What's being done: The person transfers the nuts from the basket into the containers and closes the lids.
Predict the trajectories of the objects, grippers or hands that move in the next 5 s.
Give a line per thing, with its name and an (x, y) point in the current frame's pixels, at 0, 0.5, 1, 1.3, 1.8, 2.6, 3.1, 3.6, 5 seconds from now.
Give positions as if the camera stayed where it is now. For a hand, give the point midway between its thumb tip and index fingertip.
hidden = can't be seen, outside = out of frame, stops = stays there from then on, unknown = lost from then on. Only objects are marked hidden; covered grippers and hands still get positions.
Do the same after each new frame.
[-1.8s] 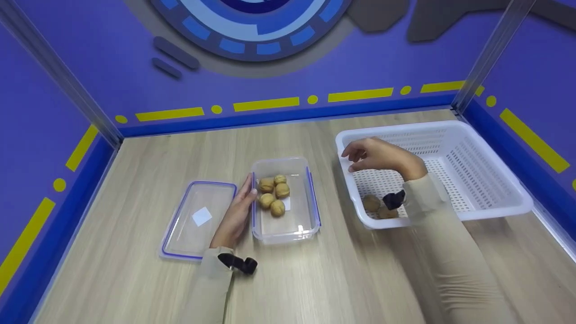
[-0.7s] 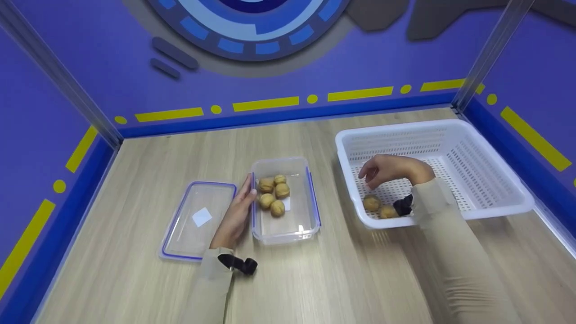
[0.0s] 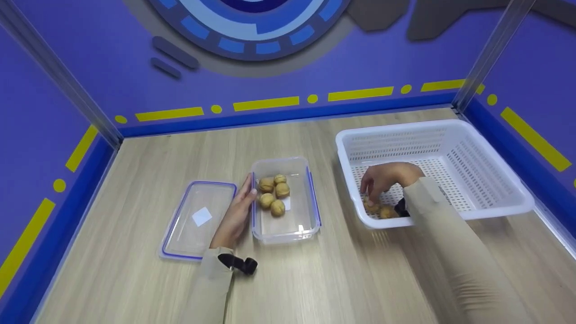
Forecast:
walnut: (371, 205) (371, 205) (371, 204) (370, 202) (368, 194) (367, 177) (365, 169) (360, 162) (311, 166)
right hand: (370, 204) (370, 208) (373, 209) (375, 208) (372, 203) (370, 184) (368, 175) (362, 169) (316, 172)

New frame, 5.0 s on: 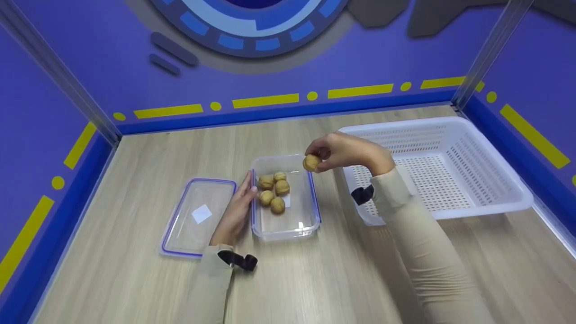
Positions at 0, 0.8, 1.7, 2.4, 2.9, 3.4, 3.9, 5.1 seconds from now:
walnut: (311, 163) (296, 175) (283, 187) (285, 193) (286, 197) stops
right hand: (316, 169) (300, 183) (290, 191) (292, 198) (291, 201) (290, 203) (290, 202) (296, 189)

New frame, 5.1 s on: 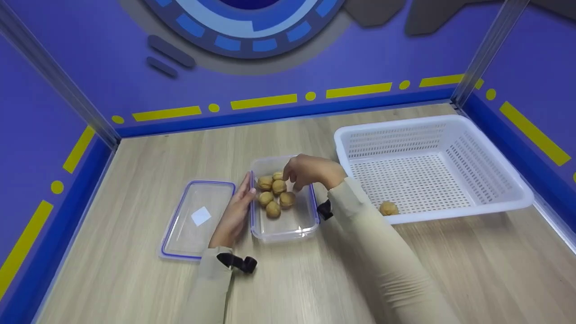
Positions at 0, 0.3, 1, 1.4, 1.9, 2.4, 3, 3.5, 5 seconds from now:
right hand: (295, 190) (300, 184) (322, 174) (345, 168) (372, 178) (381, 190) (389, 202) (387, 209) (391, 209)

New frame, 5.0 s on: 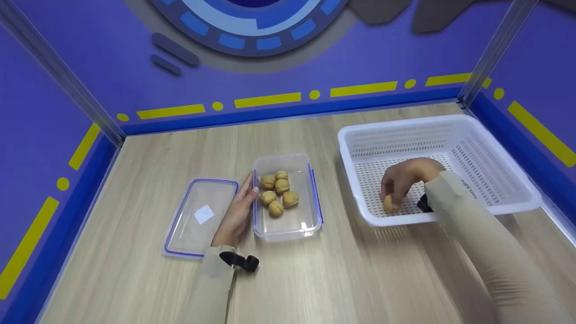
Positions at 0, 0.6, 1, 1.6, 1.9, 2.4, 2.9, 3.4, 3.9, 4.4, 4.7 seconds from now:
walnut: (391, 203) (386, 187) (386, 178) (380, 169) (378, 163) (365, 155) (344, 148) (319, 151) (298, 158) (287, 162) (285, 166)
right hand: (395, 209) (390, 194) (389, 184) (384, 175) (381, 170) (367, 162) (346, 154) (321, 158) (301, 164) (290, 169) (288, 170)

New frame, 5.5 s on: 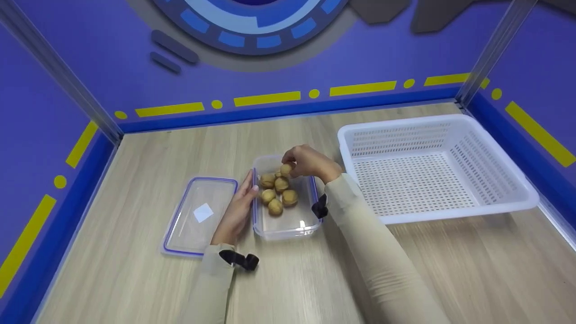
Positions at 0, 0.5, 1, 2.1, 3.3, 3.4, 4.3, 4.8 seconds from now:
walnut: (286, 170) (291, 176) (292, 179) (294, 183) stops
right hand: (291, 175) (296, 178) (296, 181) (294, 185) (291, 175) (290, 173) (280, 145) (261, 161)

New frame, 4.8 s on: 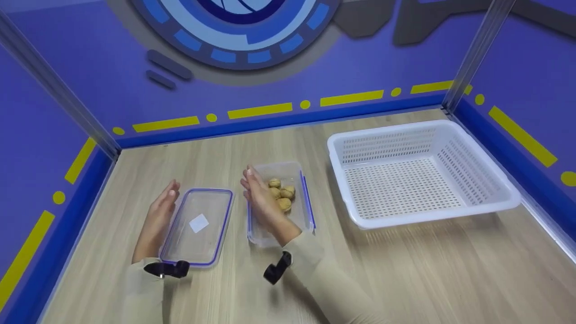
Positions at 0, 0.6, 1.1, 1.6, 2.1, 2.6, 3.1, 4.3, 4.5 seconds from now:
right hand: (253, 171) (235, 191) (230, 205) (232, 216) (230, 223) (231, 223) (235, 219) (233, 207) (238, 203)

